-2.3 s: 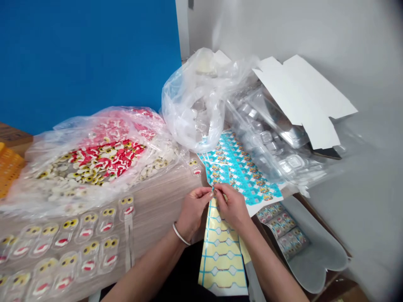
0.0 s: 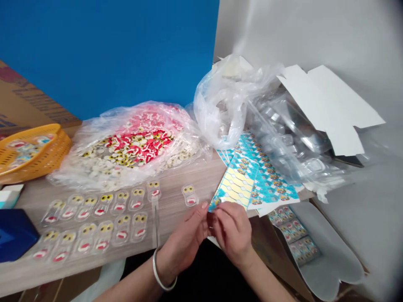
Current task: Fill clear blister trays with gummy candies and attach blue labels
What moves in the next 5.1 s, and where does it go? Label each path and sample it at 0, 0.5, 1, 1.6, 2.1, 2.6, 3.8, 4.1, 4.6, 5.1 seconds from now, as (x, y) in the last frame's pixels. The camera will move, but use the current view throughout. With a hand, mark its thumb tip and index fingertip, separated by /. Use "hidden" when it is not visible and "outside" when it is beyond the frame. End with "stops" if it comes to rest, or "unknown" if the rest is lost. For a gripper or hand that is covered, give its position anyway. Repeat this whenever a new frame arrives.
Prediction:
yellow label backing sheet: (236, 186) (236, 186) (236, 186) (236, 186) (236, 186) (236, 186) (236, 186) (236, 186) (236, 186) (227, 208)
clear blister pack of gummies: (190, 195) (190, 195) (190, 195) (190, 195) (166, 239) (150, 257) (187, 209) (178, 215) hidden hidden
blue sticker label: (215, 204) (187, 208) (189, 198) (189, 195) (163, 240) (151, 255) (184, 211) (177, 218) hidden hidden
left hand: (207, 206)/(216, 215) (184, 213)/(184, 221) (184, 200)/(183, 208) (182, 195)/(178, 194) (155, 253)/(149, 266) (151, 251)/(150, 254) (175, 214)/(171, 212) (178, 214)/(179, 206) unknown
right hand: (218, 216)/(214, 212) (197, 206)/(193, 195) (194, 195)/(193, 198) (195, 190)/(192, 185) (174, 233)/(171, 227) (164, 246)/(168, 242) (190, 209)/(190, 213) (181, 216)/(182, 222) (178, 206)/(178, 201) (230, 206)/(229, 199)

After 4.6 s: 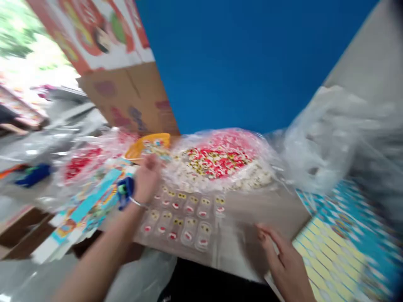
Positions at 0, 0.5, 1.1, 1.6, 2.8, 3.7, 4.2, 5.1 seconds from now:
yellow label backing sheet: (327, 264) (316, 271) outside (336, 301) (303, 264) stops
clear blister pack of gummies: (220, 206) (220, 206) (220, 206) (220, 206) (220, 206) (230, 229) (236, 231) (235, 231)
blue sticker label: hidden (335, 225) (331, 229) (330, 234) (301, 225) (211, 215) (241, 245) (235, 232)
right hand: (255, 234)/(251, 227) (319, 271)/(317, 259) (326, 237)/(321, 230) (328, 238)/(320, 237) (295, 250)/(289, 241) (228, 236)/(226, 221) (247, 241)/(244, 237) (242, 231)/(239, 223)

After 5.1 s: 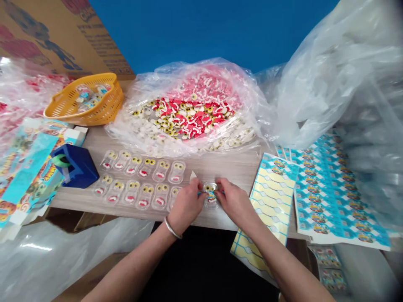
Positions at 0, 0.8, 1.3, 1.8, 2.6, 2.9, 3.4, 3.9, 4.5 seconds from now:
yellow label backing sheet: (268, 210) (268, 210) (268, 210) (268, 210) (268, 210) (268, 210) (268, 210) (262, 220) (271, 228)
clear blister pack of gummies: (210, 194) (201, 228) (206, 232) (228, 243) (232, 218) (224, 222) (183, 186) hidden hidden
blue sticker label: (210, 194) (199, 229) (206, 230) (220, 235) (228, 217) (223, 224) (184, 188) hidden hidden
left hand: (203, 193)/(202, 190) (200, 227)/(200, 228) (207, 234)/(206, 233) (227, 242)/(225, 226) (214, 213)/(208, 208) (223, 220)/(218, 215) (182, 187)/(180, 183) unknown
right hand: (218, 192)/(215, 185) (209, 219)/(206, 213) (221, 224)/(221, 225) (233, 237)/(226, 224) (236, 218)/(231, 219) (228, 222)/(224, 224) (206, 204)/(202, 195) (281, 196)/(277, 191) (286, 184)/(281, 178)

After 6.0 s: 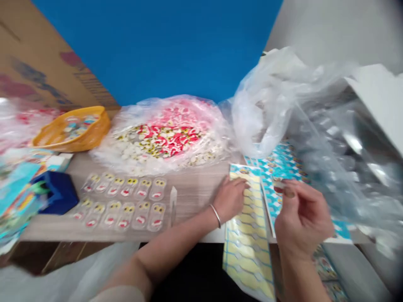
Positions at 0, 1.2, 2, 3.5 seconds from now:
yellow label backing sheet: (247, 231) (244, 222) stops
clear blister pack of gummies: (156, 217) (192, 219) (192, 217) (195, 246)
blue sticker label: (281, 185) (178, 214) (191, 215) (193, 241)
left hand: (243, 192)/(252, 190) (158, 219)/(160, 226) (183, 212)/(180, 209) (188, 251)/(189, 250)
right hand: (285, 192)/(287, 189) (190, 227)/(192, 209) (195, 214)/(197, 212) (195, 252)/(193, 251)

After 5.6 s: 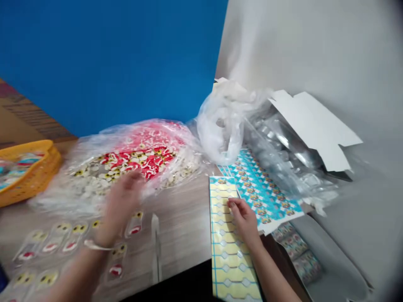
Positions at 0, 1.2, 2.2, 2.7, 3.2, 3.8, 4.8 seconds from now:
yellow label backing sheet: (230, 239) (234, 242) (230, 240) (228, 241) (237, 219) (237, 223) (237, 223)
clear blister pack of gummies: (135, 224) (135, 224) (135, 224) (135, 224) (135, 224) (135, 224) (181, 238)
blue sticker label: (222, 180) (221, 183) (216, 183) (215, 183) (297, 167) (140, 231) (160, 229)
right hand: (232, 203)/(229, 201) (225, 184)/(223, 187) (220, 186)/(214, 184) (220, 182)/(218, 186) (299, 166)/(298, 168) (158, 261)/(145, 254) (182, 253)/(178, 225)

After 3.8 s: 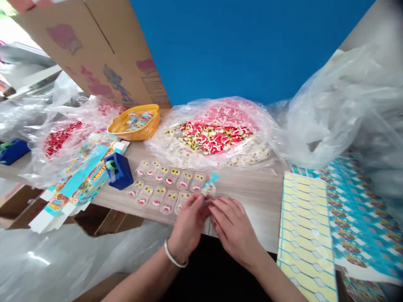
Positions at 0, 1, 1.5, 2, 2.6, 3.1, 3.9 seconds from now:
clear blister pack of gummies: (198, 182) (233, 211) (235, 209) (238, 206) (237, 207) (232, 221) (220, 239)
blue sticker label: (207, 187) (218, 194) (223, 195) (235, 216) (236, 207) (229, 221) (217, 237)
left hand: (205, 197)/(202, 198) (213, 199)/(211, 200) (221, 199)/(220, 202) (233, 213)/(229, 219) (231, 202)/(229, 196) (226, 218)/(215, 216) (222, 239)/(220, 238)
right hand: (219, 216)/(211, 205) (232, 223)/(234, 200) (235, 220)/(239, 199) (246, 218)/(245, 219) (244, 210)/(246, 202) (240, 223)/(237, 213) (228, 238)/(227, 224)

